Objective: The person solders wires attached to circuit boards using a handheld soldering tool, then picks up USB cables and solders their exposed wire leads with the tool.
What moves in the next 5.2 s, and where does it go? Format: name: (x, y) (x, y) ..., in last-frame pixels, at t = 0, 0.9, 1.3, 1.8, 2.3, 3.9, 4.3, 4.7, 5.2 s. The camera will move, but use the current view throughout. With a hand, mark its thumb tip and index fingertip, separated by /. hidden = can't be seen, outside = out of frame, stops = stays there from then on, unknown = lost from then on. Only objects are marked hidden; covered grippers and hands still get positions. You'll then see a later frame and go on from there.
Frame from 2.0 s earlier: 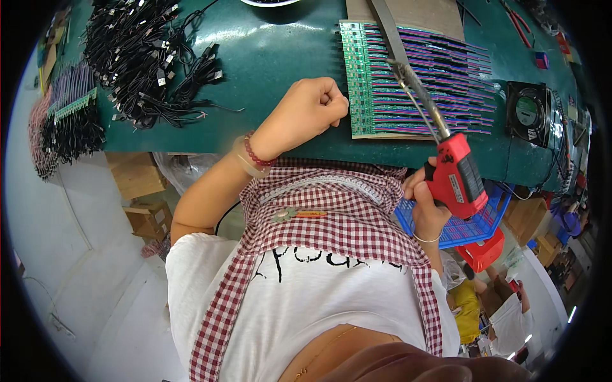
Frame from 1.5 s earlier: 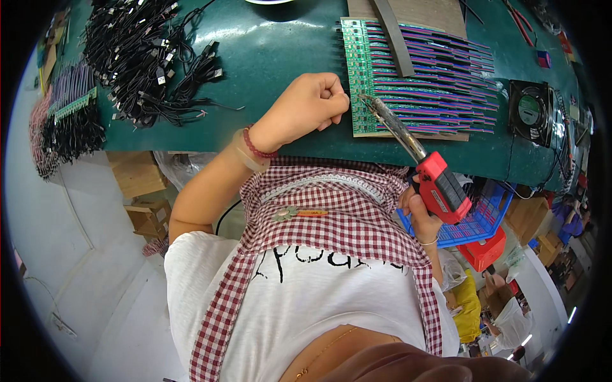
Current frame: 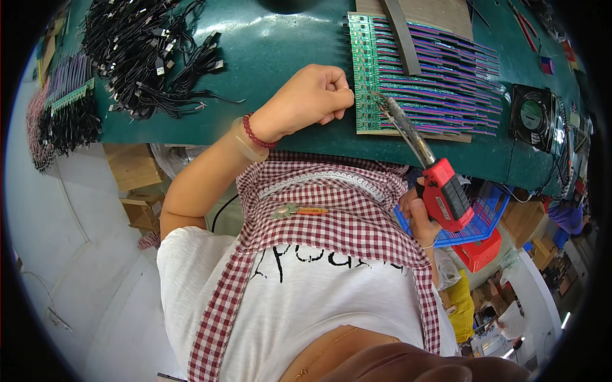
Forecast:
red soldering gun: (441, 181) (473, 180) (477, 172) (459, 151) (432, 142) (434, 186) (432, 187) (442, 191) (507, 208)
left hand: (352, 97)/(344, 103) outside outside (399, 179)/(401, 169) (372, 164)/(372, 159) (352, 104)/(343, 109) (352, 104)/(341, 109) (350, 106)/(339, 111) outside
right hand: (410, 200)/(416, 180) (444, 195)/(450, 171) (445, 188)/(452, 161) (397, 177)/(426, 142) (382, 172)/(400, 142) (409, 206)/(415, 182) (407, 208)/(416, 185) (417, 210)/(422, 182) (482, 221)/(485, 189)

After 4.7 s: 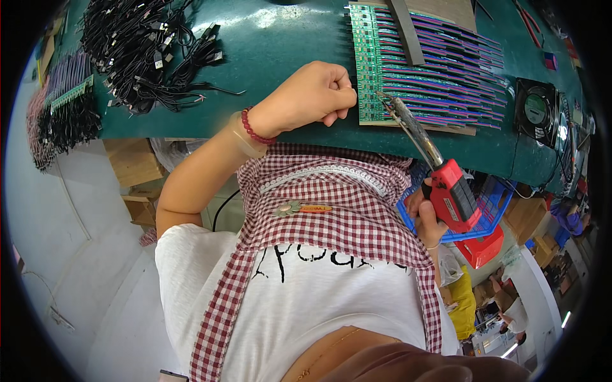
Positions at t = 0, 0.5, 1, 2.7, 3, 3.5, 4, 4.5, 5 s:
red soldering gun: (448, 183) (513, 201) (546, 202) (457, 102) (429, 109) (423, 117) (462, 160) (442, 179) (440, 183)
left hand: (355, 97)/(344, 101) outside outside (393, 141)/(396, 129) (382, 155)/(386, 144) (372, 149)/(371, 146) (354, 105)/(350, 110) (360, 103)/(350, 108) (360, 102)/(350, 107)
right hand: (423, 203)/(428, 175) (489, 214)/(491, 182) (538, 186)/(538, 183) (420, 154)/(424, 131) (406, 162)/(424, 126) (383, 158)/(398, 139) (438, 187)/(438, 156) (422, 202)/(423, 177) (417, 204)/(420, 183)

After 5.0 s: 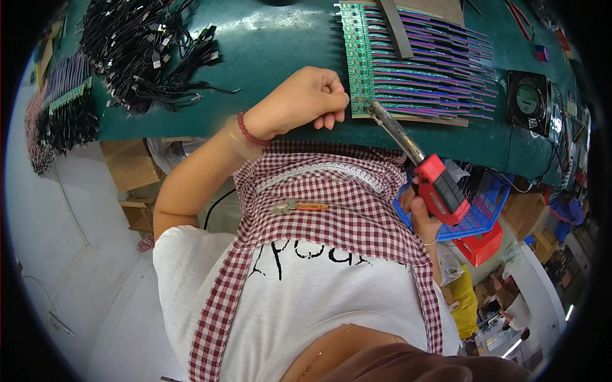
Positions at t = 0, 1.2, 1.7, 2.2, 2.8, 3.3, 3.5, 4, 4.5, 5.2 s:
red soldering gun: (433, 178) (433, 179) (446, 178) (456, 157) (481, 142) (444, 111) (430, 108) (381, 100) (375, 102) (371, 109)
left hand: (349, 99)/(339, 104) (348, 98)/(340, 103) (347, 101)/(339, 105) outside outside (356, 123)/(355, 122) (359, 131)/(352, 125) (340, 137)/(335, 136) (328, 135)/(322, 138) (334, 142)/(329, 142)
right hand: (411, 199)/(414, 179) (409, 199)/(414, 178) (424, 198)/(424, 170) (440, 176)/(435, 153) (460, 161)/(454, 142) (405, 155)/(399, 139) (389, 156)/(387, 138) (359, 150)/(385, 108) (356, 152)/(375, 113) (356, 151)/(381, 114)

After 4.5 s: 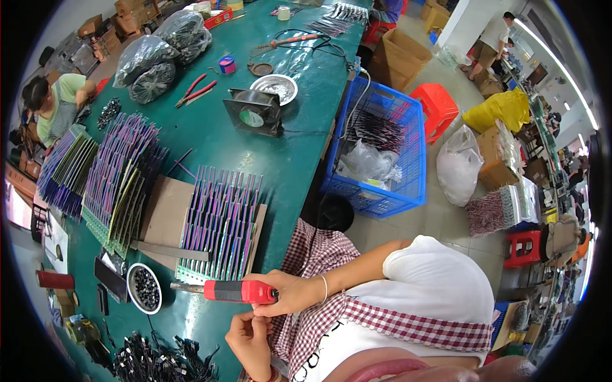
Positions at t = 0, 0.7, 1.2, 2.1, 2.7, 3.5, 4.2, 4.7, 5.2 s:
red soldering gun: (229, 291) (237, 291) (271, 231) (313, 238) (319, 233) (300, 223) (213, 202) (202, 202) (213, 194)
left hand: (255, 314)/(258, 317) (259, 314)/(258, 317) (255, 305)/(258, 306) (243, 293)/(247, 300) (244, 294)/(247, 301) (245, 294)/(247, 301) outside outside (158, 353)/(132, 349)
right hand: (258, 312)/(239, 291) (260, 310)/(243, 283) (286, 278)/(268, 255) (325, 264)/(315, 254) (334, 261)/(318, 250) (311, 248)/(296, 236) (235, 219)/(217, 216) (222, 216)/(208, 215) (233, 213)/(217, 209)

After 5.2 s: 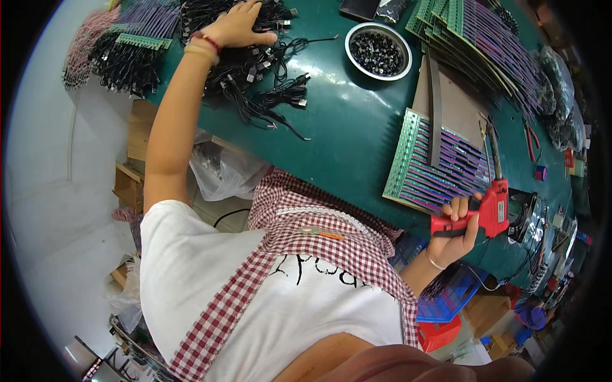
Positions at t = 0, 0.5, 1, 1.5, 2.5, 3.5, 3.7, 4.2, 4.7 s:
red soldering gun: (494, 202) (493, 196) (493, 218) (487, 200) (465, 155) (469, 170) (478, 196) (451, 223) (450, 222)
bunch of black USB cables: (251, 21) (244, 33) (258, 35) (315, 97) (304, 93) stops
black USB cable with exposed leads: hidden hidden hidden hidden (335, 142) (336, 144) (320, 133) (343, 164) (343, 164)
left hand: (261, 35)/outside (249, 48)/(246, 22) (261, 51)/(261, 17) (320, 155)/(334, 135) (405, 170)/(400, 172) (402, 179)/(405, 176) (395, 144)/(388, 142) (396, 120)/(384, 123) (394, 119)/(383, 123)
right hand: (476, 216)/(478, 193) (475, 210)/(476, 188) (476, 229)/(479, 208) unknown

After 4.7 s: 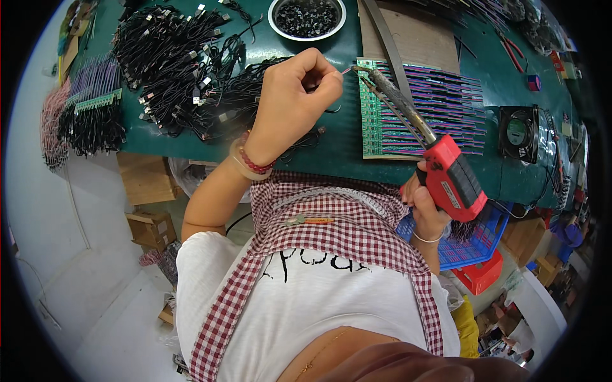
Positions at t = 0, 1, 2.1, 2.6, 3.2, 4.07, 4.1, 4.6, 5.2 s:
red soldering gun: (447, 165) (467, 146) (450, 113) (443, 99) (458, 142) (444, 145) (445, 146) stops
black USB cable with exposed leads: (302, 142) hidden (286, 126) (281, 125) (298, 151) stops
left hand: (338, 75)/(329, 83) (346, 89)/(347, 85) (375, 148)/(370, 144) (368, 131)/(367, 125) (358, 66)/(355, 61) (366, 73)/(364, 70) stops
right hand: (417, 187)/(424, 157) (432, 171)/(433, 142) (388, 146)/(412, 107) (392, 135)/(409, 104) (434, 163)/(438, 145) (419, 170)/(424, 159) (422, 169)/(426, 157) stops

